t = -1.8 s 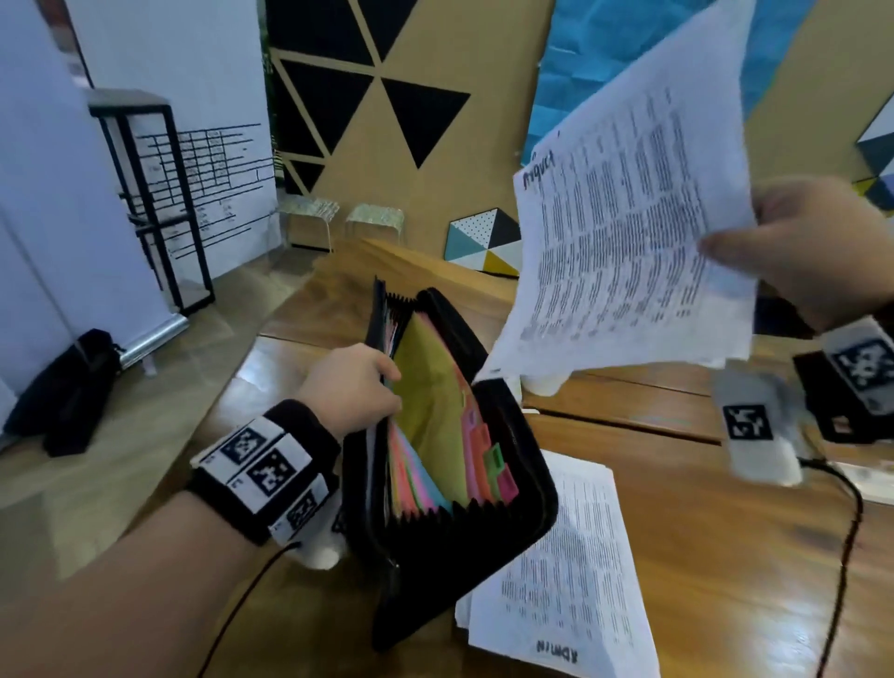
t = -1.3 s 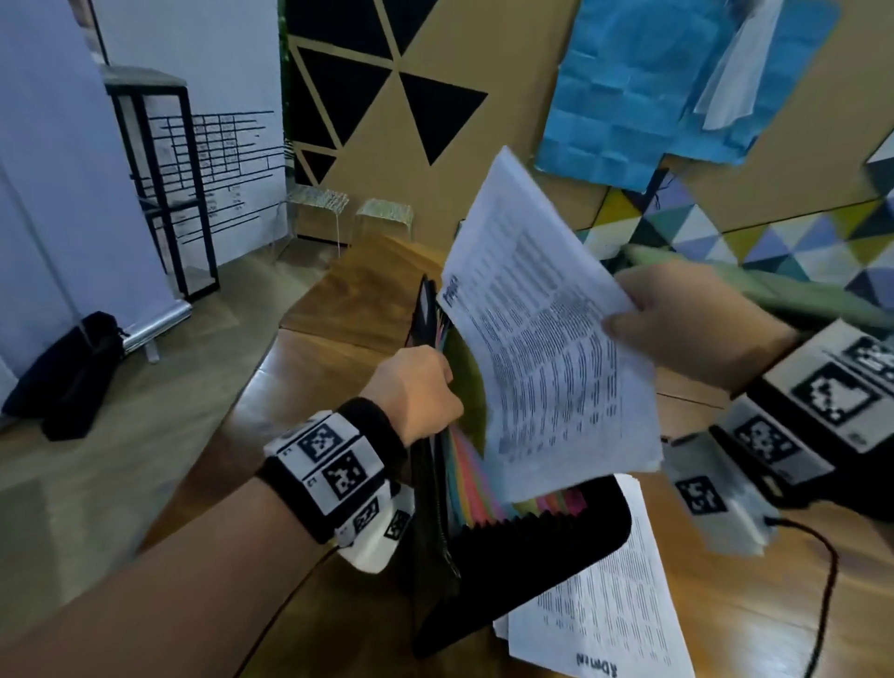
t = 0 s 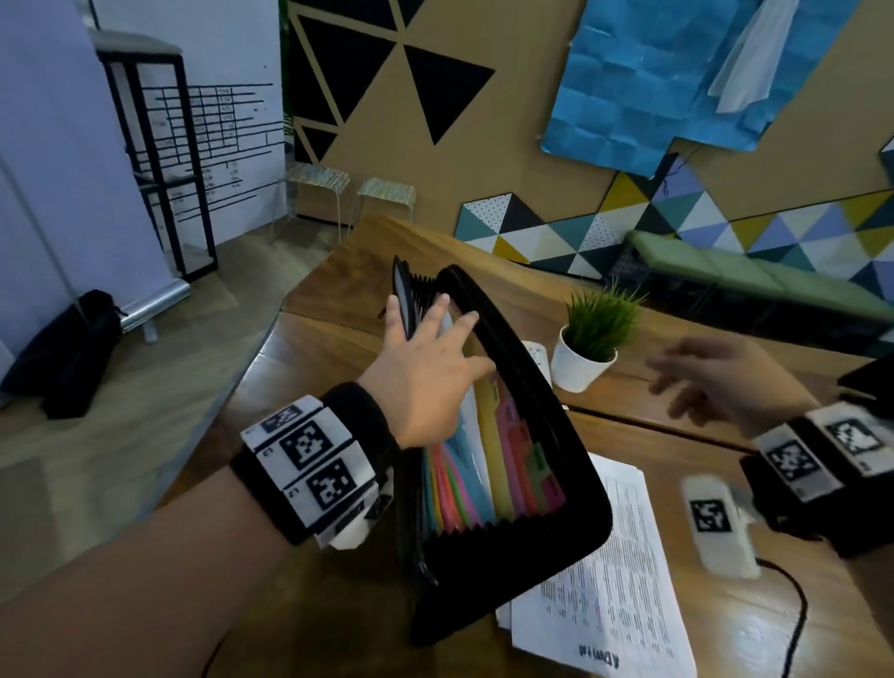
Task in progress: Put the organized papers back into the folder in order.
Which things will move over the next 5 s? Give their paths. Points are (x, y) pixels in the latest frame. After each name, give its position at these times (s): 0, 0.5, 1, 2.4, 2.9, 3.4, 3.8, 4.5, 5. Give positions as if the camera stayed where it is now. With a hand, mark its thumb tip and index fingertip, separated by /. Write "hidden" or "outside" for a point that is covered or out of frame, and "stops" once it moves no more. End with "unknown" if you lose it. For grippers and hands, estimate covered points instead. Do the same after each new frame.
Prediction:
black zippered accordion folder: (492, 447) (488, 452) (454, 457) (445, 455) (461, 469) (476, 483) (488, 494) (481, 455) (481, 450)
printed papers labeled September: (598, 580) (587, 560) (616, 560) (626, 562) (603, 496) (574, 412) (544, 326) (490, 381) (459, 413)
left hand: (439, 398)/(501, 356) (443, 396)/(514, 364) (434, 402)/(465, 425) (454, 415)/(446, 423) unknown
right hand: (656, 362)/(653, 367) (600, 595)/(653, 588) (674, 575)/(679, 586) (686, 571)/(686, 574) unknown

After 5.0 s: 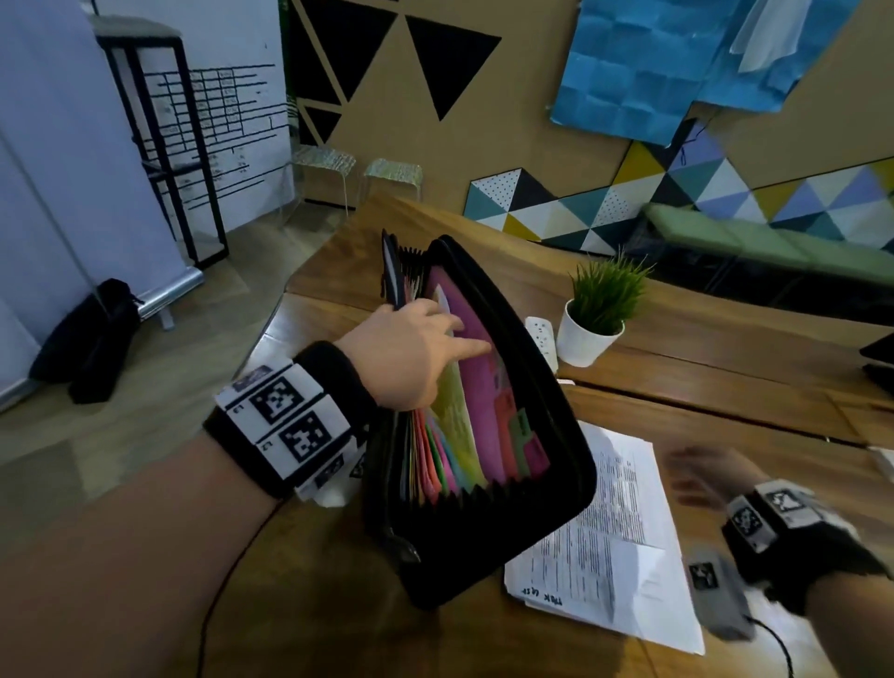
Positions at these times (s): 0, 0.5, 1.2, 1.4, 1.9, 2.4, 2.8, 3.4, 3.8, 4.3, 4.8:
black zippered accordion folder: (475, 419) (470, 420) (450, 424) (435, 425) (465, 424) (452, 421) (476, 421) (475, 417) (459, 416) stops
printed papers labeled October: (608, 538) (604, 524) (640, 523) (656, 534) (654, 552) (666, 559) (691, 573) (678, 563) (696, 575) (699, 549) (681, 533)
left hand: (433, 369)/(495, 328) (442, 368)/(503, 335) (442, 366)/(462, 369) (434, 368)/(448, 370) (463, 383)/(458, 394) (445, 379)/(438, 310) (462, 375)/(465, 341) (458, 375)/(460, 344) (447, 370)/(447, 341) (444, 370)/(451, 342) (446, 370)/(456, 346)
right hand: (663, 465)/(665, 474) (608, 541)/(663, 549) (665, 539)/(680, 537) (694, 543)/(696, 541) (697, 566)/(705, 517) (722, 581)/(699, 551) (732, 580)/(720, 540) (708, 604)/(702, 578) (697, 576)/(713, 639) (725, 639)/(700, 621) (704, 600)/(703, 620)

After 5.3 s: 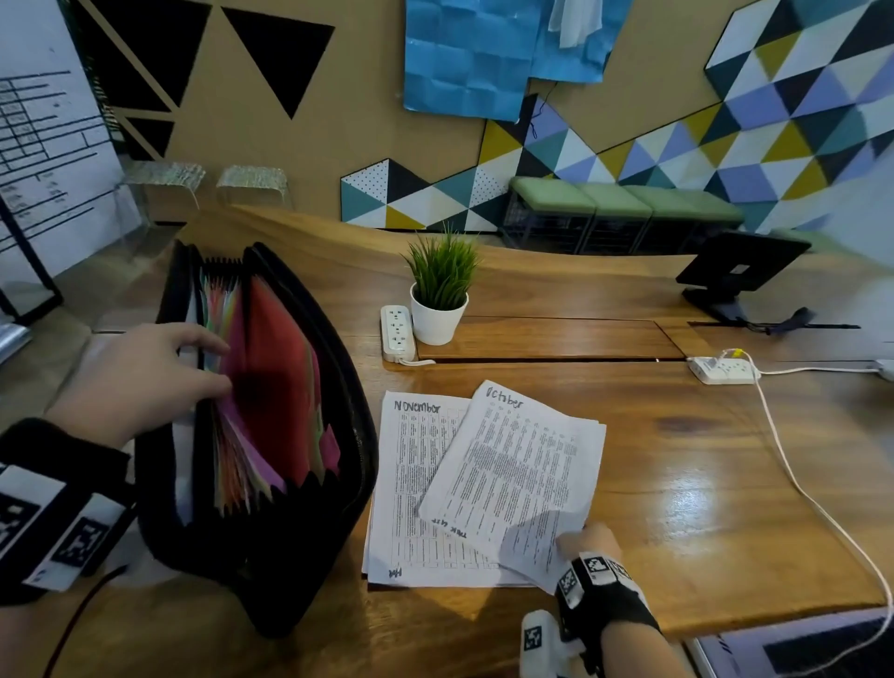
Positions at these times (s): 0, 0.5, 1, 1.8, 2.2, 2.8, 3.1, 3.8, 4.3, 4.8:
black zippered accordion folder: (258, 431) (293, 430) (312, 430) (274, 469) (267, 442) (272, 427) (270, 428) (280, 423) (269, 423) (219, 437)
printed papers labeled October: (517, 478) (617, 356) (359, 206) (263, 326) (238, 375) (222, 400) (219, 386) (231, 428) (231, 428) hidden
printed papers labeled November: (412, 486) (412, 486) (412, 486) (412, 486) (412, 486) (412, 486) (412, 486) (412, 486) (467, 496) (477, 480)
left hand: (234, 387)/(236, 357) (251, 380)/(251, 350) (254, 375)/(253, 346) (222, 372)/(217, 357) (236, 366)/(228, 366) (222, 376)/(222, 331) (227, 373)/(247, 330) (225, 402)/(308, 356) (236, 387)/(266, 397) (229, 409)/(198, 419)
right hand: (567, 543)/(579, 545) (714, 401)/(717, 434) (464, 210)/(444, 235) (383, 310)/(382, 335) (294, 361)/(291, 369) (298, 433)/(281, 447) (256, 438)/(295, 448) (356, 358)/(360, 378) (487, 520)/(534, 518) (528, 511)/(537, 509)

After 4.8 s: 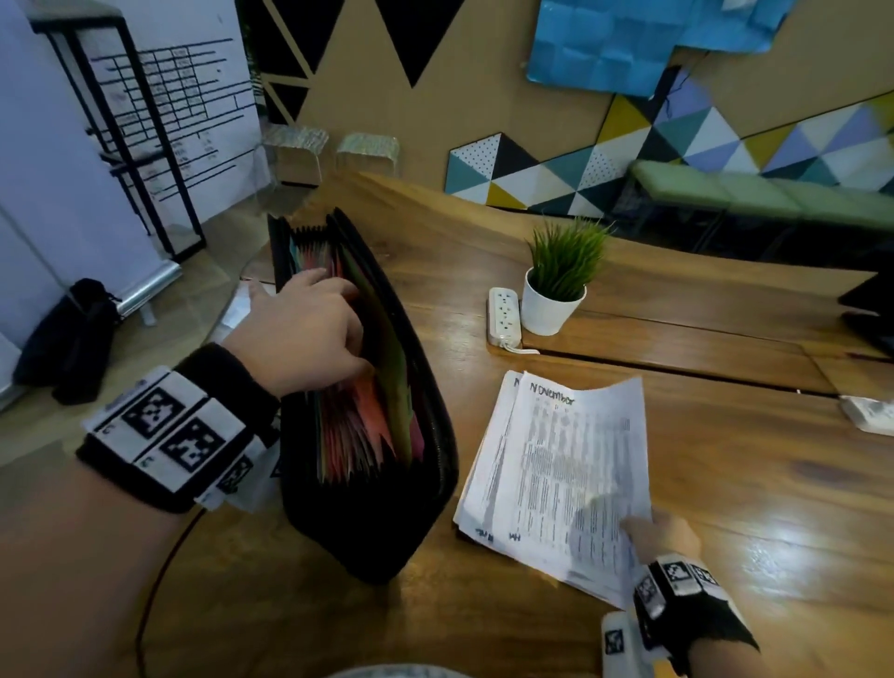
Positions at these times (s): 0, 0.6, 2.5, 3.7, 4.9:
black zippered accordion folder: (363, 398) (411, 399) (425, 410) (396, 392) (416, 399)
printed papers labeled November: (573, 482) (551, 485) (526, 162) (404, 391) hidden
printed papers labeled December: hidden hidden (515, 523) (515, 523) (562, 489)
left hand: (373, 373)/(350, 379) (414, 325)/(395, 351) (400, 321)/(395, 352) (384, 320)/(357, 364) (434, 358)/(485, 326)
right hand: (628, 528)/(636, 527) (585, 532)/(611, 519) (634, 188)/(634, 173) (442, 406)/(431, 401) (565, 555)/(618, 532)

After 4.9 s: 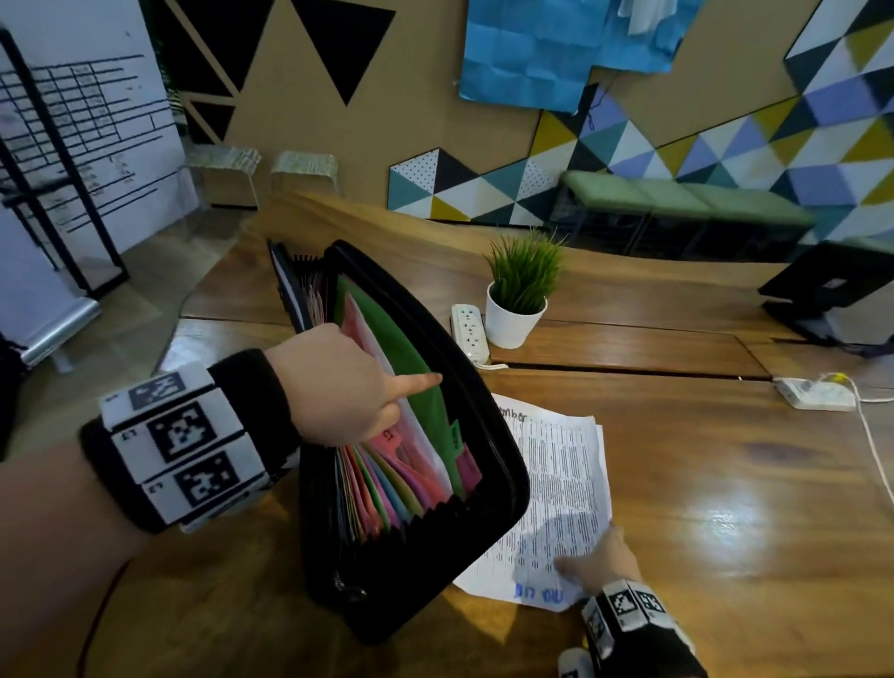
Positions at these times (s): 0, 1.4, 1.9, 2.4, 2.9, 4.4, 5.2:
black zippered accordion folder: (405, 440) (405, 440) (400, 434) (390, 441) (383, 442) (408, 461) (399, 450)
printed papers labeled December: (548, 503) (586, 490) (633, 414) (641, 434) (622, 438) (444, 322) (423, 433)
left hand: (420, 394)/(469, 355) (391, 404)/(418, 406) (410, 404)/(459, 383) (381, 418)/(452, 412) (375, 424)/(439, 425) (387, 396)/(364, 391) (407, 406)/(375, 434)
right hand: (561, 573)/(607, 540) (630, 537)/(637, 530) (690, 481)/(697, 477) (695, 495)/(705, 489) (671, 499)/(678, 493) (544, 340)/(548, 350) (443, 440)/(468, 463)

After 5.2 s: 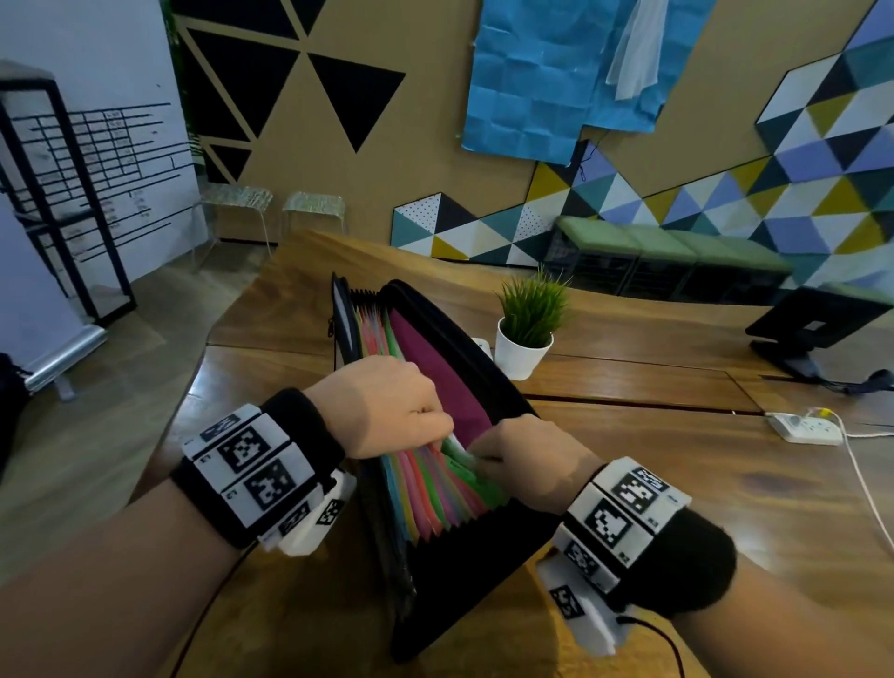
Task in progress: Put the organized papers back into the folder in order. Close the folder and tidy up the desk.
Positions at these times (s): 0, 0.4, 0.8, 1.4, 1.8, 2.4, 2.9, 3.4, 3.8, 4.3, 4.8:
black zippered accordion folder: (444, 461) (470, 474) (402, 523) (414, 593) (390, 570) (398, 566) (394, 576) (389, 588) (399, 506) stops
left hand: (457, 421)/(417, 449) (428, 375)/(454, 395) (478, 501)/(499, 472) (392, 614)/(380, 535) (340, 542)/(318, 505) (321, 510)/(330, 515) (310, 523)/(303, 544) (292, 652)/(282, 619) (309, 550)/(302, 545) stops
right hand: (476, 457)/(501, 476) (551, 456)/(524, 454) (546, 598)/(539, 583) (451, 441)/(448, 430) (385, 415)/(388, 410) (422, 433)/(426, 430) (521, 547)/(530, 551) (528, 652)/(525, 635) (533, 549)/(517, 539) (476, 638)/(471, 649) outside

